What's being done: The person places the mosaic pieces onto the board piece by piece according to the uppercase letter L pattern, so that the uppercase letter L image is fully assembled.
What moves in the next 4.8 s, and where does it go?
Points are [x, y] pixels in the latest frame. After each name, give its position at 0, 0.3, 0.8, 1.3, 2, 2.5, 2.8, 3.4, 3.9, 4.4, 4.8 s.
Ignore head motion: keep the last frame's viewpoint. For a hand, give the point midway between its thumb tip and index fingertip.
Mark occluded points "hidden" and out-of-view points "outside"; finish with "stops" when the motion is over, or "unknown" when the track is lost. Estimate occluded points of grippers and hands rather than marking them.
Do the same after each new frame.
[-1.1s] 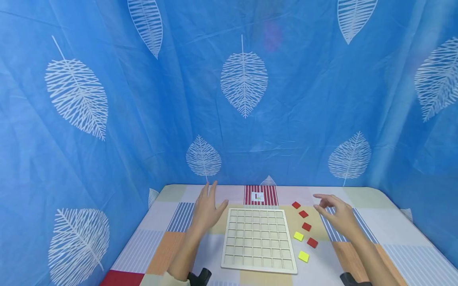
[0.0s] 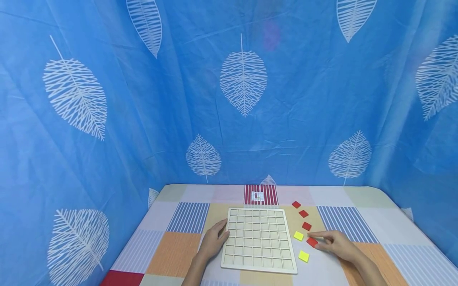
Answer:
red square tile: [312, 242] [312, 242] [304, 231] [268, 210] [247, 218] stops
right hand: [314, 242] [314, 243] [306, 233] [270, 212] [248, 218] [249, 219] [253, 217] [295, 215] [309, 225] [310, 228] [304, 222]

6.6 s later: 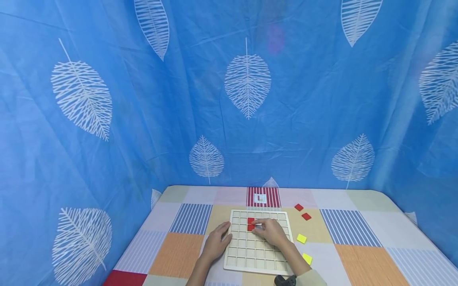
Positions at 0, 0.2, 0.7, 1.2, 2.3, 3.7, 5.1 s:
red square tile: [306, 216] [306, 216] [306, 216] hidden [307, 219] [253, 230] [250, 234]
right hand: [253, 228] [253, 228] [274, 219] [301, 211] [310, 220] [254, 232] [265, 224]

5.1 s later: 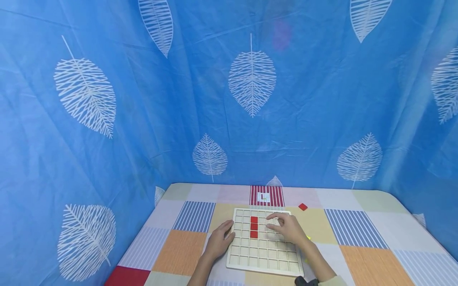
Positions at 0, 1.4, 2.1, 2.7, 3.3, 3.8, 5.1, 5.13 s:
red square tile: [303, 207] [302, 206] [306, 209] [274, 221] [253, 238] stops
right hand: [269, 224] [305, 208] [309, 211] [278, 223] [256, 240] [257, 243] [305, 232] [305, 233]

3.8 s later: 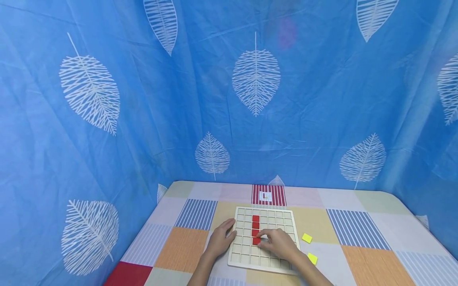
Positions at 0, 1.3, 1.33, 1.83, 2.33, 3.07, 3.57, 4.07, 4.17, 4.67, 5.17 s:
yellow square tile: [307, 238] [307, 238] [307, 238] [307, 238] [299, 229] [266, 238] [265, 241] stops
right hand: [259, 242] [307, 232] [308, 233] [310, 240] [302, 232] [268, 240] [268, 244] [267, 243] [272, 241] [303, 246] [310, 257]

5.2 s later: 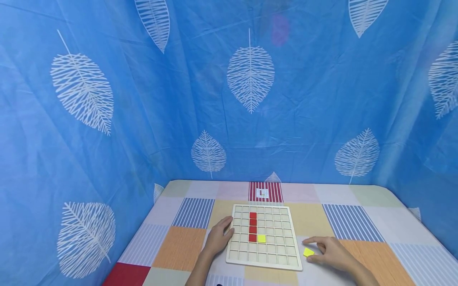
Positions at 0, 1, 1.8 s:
yellow square tile: [308, 253] [291, 232] [272, 239]
right hand: [306, 252] [294, 235] [273, 241]

